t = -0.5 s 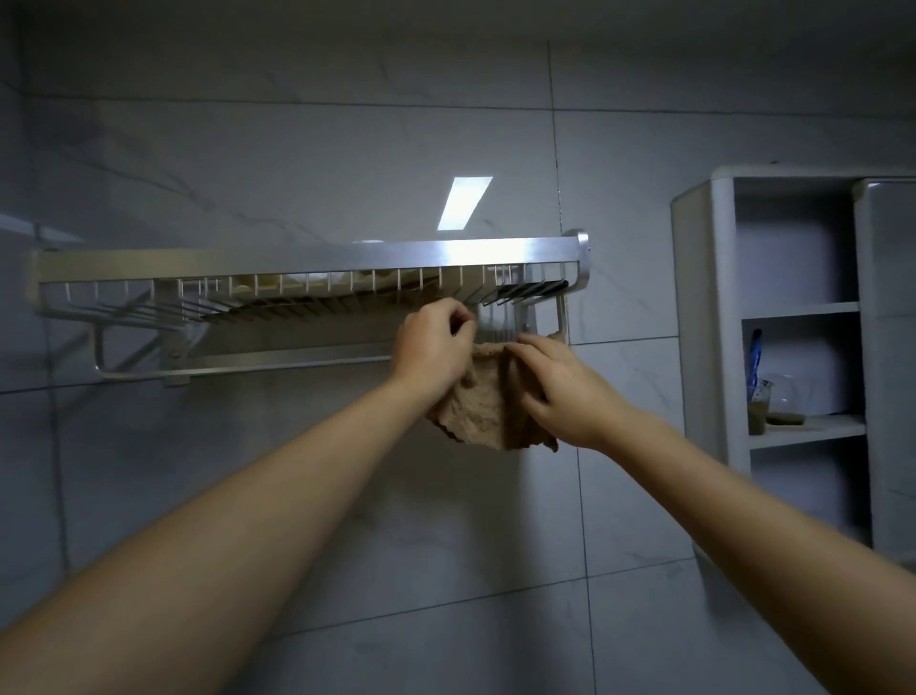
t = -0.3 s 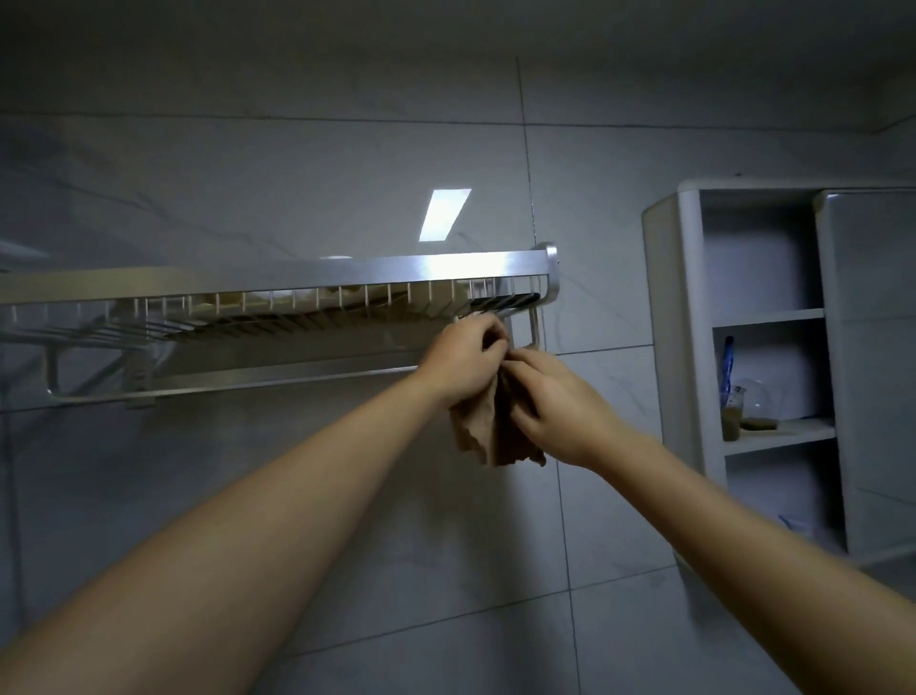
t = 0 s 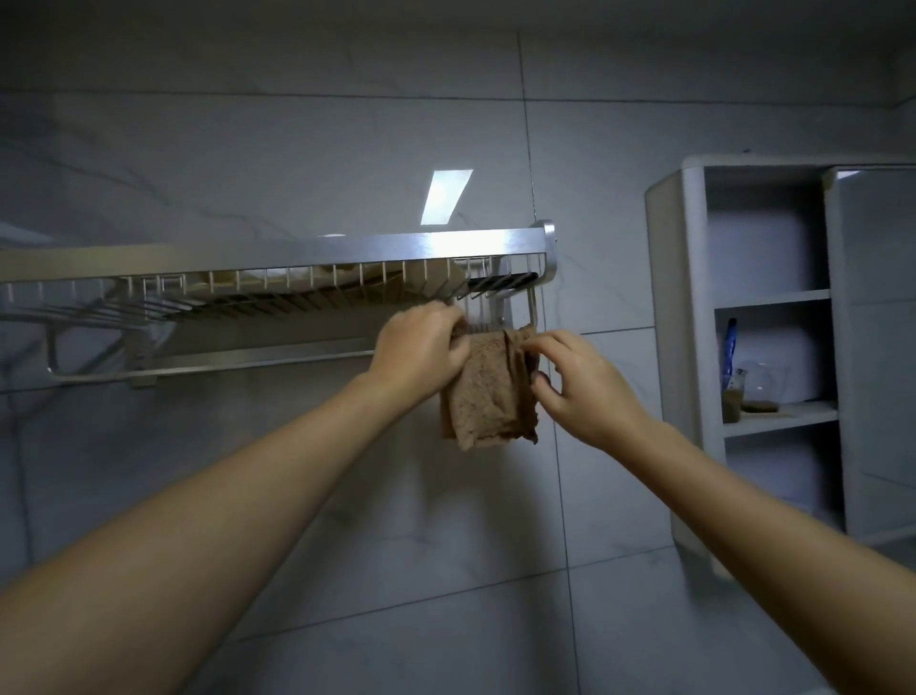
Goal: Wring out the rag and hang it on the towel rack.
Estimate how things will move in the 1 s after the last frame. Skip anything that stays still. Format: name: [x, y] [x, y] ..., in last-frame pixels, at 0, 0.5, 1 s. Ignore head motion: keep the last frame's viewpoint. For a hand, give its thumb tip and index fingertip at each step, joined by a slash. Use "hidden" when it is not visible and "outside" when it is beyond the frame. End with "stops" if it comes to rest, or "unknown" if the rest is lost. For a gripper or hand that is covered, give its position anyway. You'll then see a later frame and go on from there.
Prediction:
left hand: [464, 334]/[460, 330] [447, 343]/[443, 337] [454, 365]/[447, 337]
right hand: [532, 372]/[521, 347] [524, 383]/[506, 348] [518, 393]/[509, 346]

